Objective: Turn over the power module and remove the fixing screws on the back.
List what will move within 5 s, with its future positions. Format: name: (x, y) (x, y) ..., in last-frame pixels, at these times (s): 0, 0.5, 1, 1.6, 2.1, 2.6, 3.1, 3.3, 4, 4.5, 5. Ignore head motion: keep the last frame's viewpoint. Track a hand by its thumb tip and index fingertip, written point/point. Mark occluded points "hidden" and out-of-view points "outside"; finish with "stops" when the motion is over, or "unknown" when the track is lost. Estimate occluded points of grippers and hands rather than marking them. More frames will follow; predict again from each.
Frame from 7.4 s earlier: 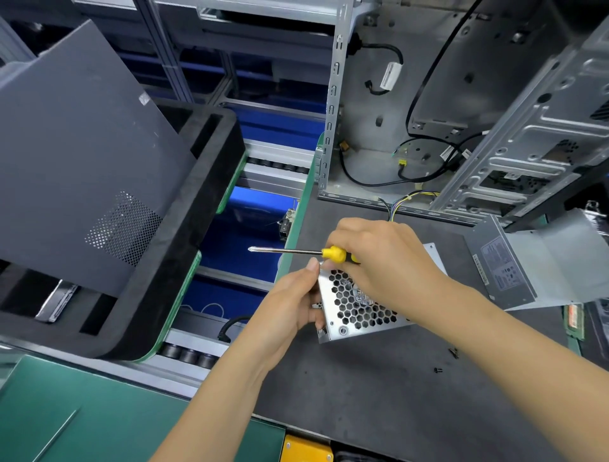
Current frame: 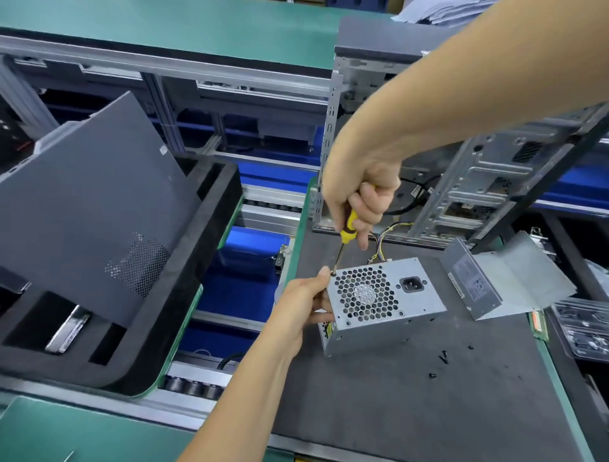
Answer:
silver power supply unit: (381, 303) (380, 305) (386, 308) (380, 310) (382, 307) (386, 303) (388, 307) (390, 309) (386, 311) (388, 312) (391, 310)
yellow-handled screwdriver: hidden hidden (399, 216) (473, 336) (450, 350) (460, 342) (478, 286) (429, 252) (393, 267) (392, 263) (393, 261)
left hand: (330, 268)/(347, 285) (334, 270)/(346, 287) (342, 274)/(355, 289) (338, 282)/(358, 284) (388, 270)/(393, 275) (382, 273)/(387, 279) (379, 280)/(388, 284) (382, 283)/(389, 286) (378, 286)/(389, 279) (376, 285)/(389, 276) (387, 276)/(388, 276)

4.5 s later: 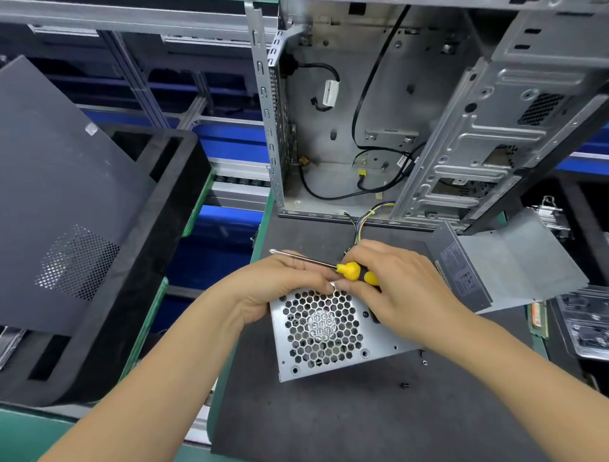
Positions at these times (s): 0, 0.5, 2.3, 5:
yellow-handled screwdriver: (346, 271) (348, 268) (408, 265) (358, 274)
left hand: (330, 295)/(344, 286) (341, 287)/(344, 286) (346, 286)/(347, 296) (347, 281)/(350, 287)
right hand: (336, 280)/(349, 279) (331, 287)/(344, 275) (397, 278)/(392, 266) (362, 236)/(378, 243)

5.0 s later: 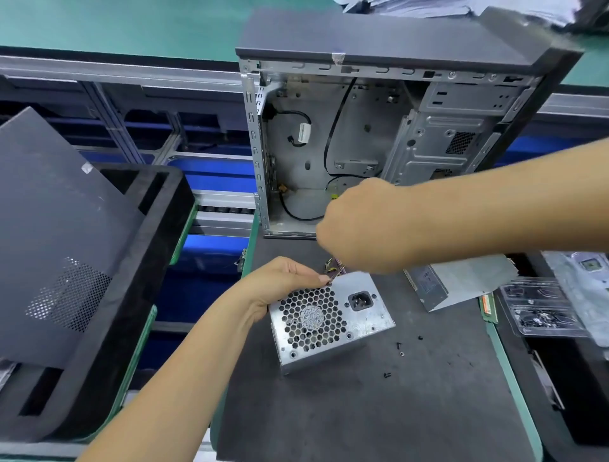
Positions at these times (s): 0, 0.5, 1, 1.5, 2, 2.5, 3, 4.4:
yellow-handled screwdriver: (340, 270) (350, 252) (346, 254) (348, 259) (350, 263) (360, 274) (354, 251) (355, 265)
left hand: (330, 282)/(334, 287) (327, 281)/(329, 286) (328, 283)/(330, 285) (330, 283)/(332, 288) (330, 284)/(334, 286) (326, 281)/(330, 283) (330, 285)/(334, 286) (323, 293)/(334, 299)
right hand: (340, 240)/(353, 243) (346, 247)/(362, 258) (361, 262)/(384, 260) (373, 249)/(377, 262) (380, 228)/(380, 235) (362, 298)/(378, 288) (361, 234)/(380, 221) (351, 270)/(381, 271)

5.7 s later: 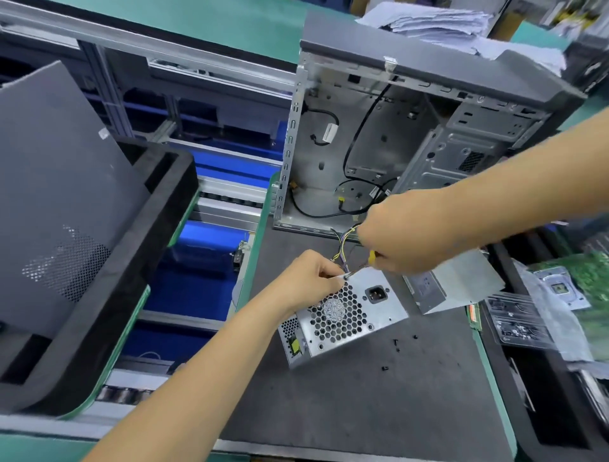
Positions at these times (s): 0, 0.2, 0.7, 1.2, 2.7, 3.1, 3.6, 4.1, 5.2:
silver power supply unit: (344, 315) (342, 315) (355, 311) (387, 317) (371, 325) stops
yellow-handled screwdriver: (372, 257) (381, 264) (418, 302) (402, 322) (329, 347) (331, 349) (337, 327) (361, 311) (358, 302)
left hand: (336, 282)/(335, 299) (337, 280)/(346, 289) (327, 270)/(323, 256) (317, 323)/(303, 355) (315, 342)/(318, 348) (312, 340)/(316, 348) (321, 342)/(321, 347) (321, 344)/(315, 352) (322, 347)/(316, 355)
right hand: (382, 253)/(400, 251) (368, 262)/(389, 277) (404, 323)/(431, 323) (390, 338)/(401, 343) (329, 333)/(317, 334) (326, 340)/(318, 337) (321, 339)/(324, 338) (360, 328)/(352, 307) (369, 287)/(359, 296)

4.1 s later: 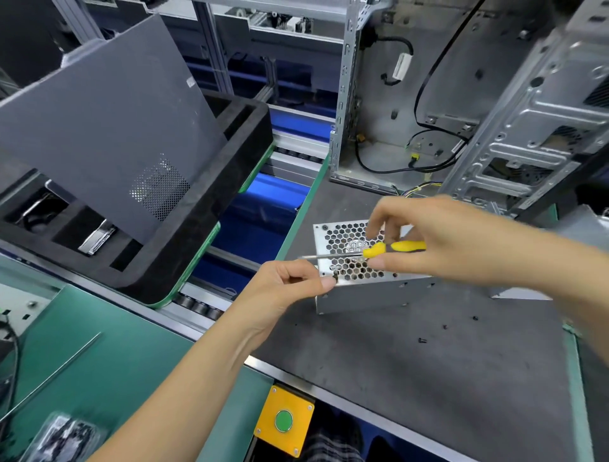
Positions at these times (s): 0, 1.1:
yellow-handled screwdriver: (373, 251) (369, 238)
right hand: (365, 266)/(366, 247) (388, 224)/(370, 232)

